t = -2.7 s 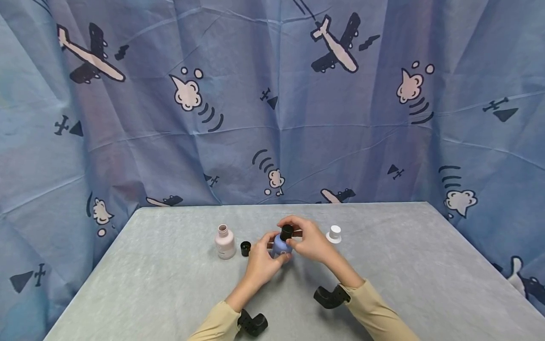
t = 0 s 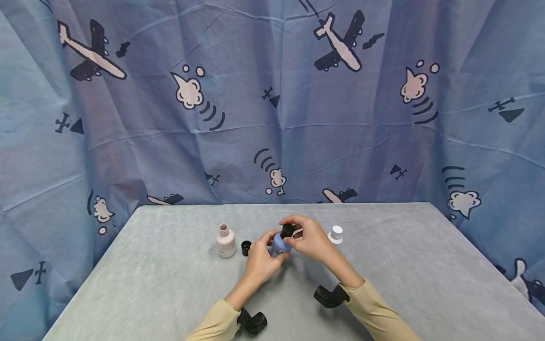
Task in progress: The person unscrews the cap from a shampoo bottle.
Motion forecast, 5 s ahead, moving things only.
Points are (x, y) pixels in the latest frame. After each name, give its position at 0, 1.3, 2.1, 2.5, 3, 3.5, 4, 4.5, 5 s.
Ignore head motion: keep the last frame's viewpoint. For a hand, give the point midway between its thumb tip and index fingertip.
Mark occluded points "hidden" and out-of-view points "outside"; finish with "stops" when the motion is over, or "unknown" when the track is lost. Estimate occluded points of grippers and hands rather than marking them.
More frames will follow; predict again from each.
black bottle cap: (288, 230) (288, 230) (295, 227) (298, 227) (296, 233) (295, 238) (295, 246) stops
left hand: (294, 242) (293, 240) (294, 239) (292, 238) (290, 237) (288, 237) (286, 238) (282, 236) (290, 243)
right hand: (291, 232) (291, 233) (298, 228) (300, 226) (300, 232) (300, 239) (302, 244) stops

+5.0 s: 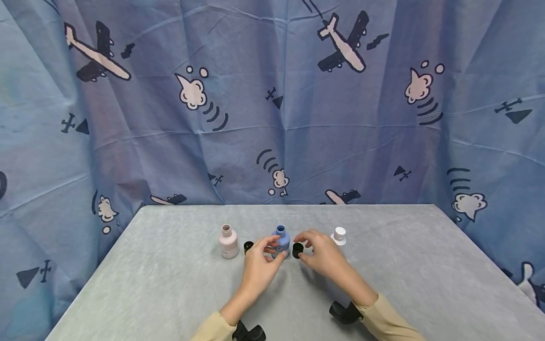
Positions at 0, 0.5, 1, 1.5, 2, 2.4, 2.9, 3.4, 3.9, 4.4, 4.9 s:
white shampoo bottle: (339, 242) (339, 242) (339, 242) (339, 242) (339, 242) (343, 244) (343, 243) (345, 242) (347, 244) (348, 247) (349, 251)
white bottle cap: (340, 232) (340, 232) (340, 232) (340, 232) (340, 232) (340, 232) (340, 233) (345, 236) (348, 237) (348, 239) (350, 243)
left hand: (293, 244) (309, 248) (326, 250) (336, 244) (341, 241) (347, 242) (349, 244) (351, 246) (351, 247) (352, 248) (353, 253)
right hand: (307, 247) (325, 246) (350, 250) (366, 244) (360, 233) (352, 230) (348, 233) (347, 234) (350, 236) (350, 238) (351, 242)

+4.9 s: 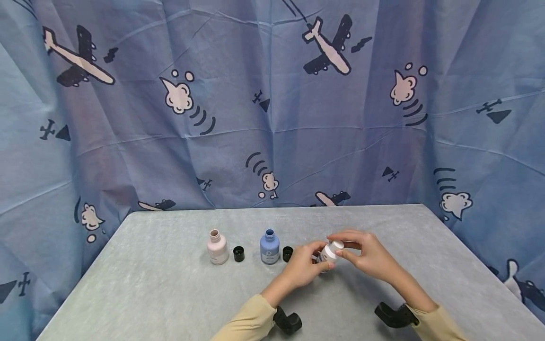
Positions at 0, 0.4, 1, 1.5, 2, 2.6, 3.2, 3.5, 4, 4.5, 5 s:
white bottle cap: (337, 245) (338, 241) (338, 245) (338, 243) (337, 241) (342, 244) (345, 244) (344, 245) (345, 244) (348, 244) (351, 243)
right hand: (339, 244) (338, 240) (338, 244) (338, 241) (341, 240) (339, 243) (346, 242) (347, 244) (345, 242) (350, 244) (353, 241)

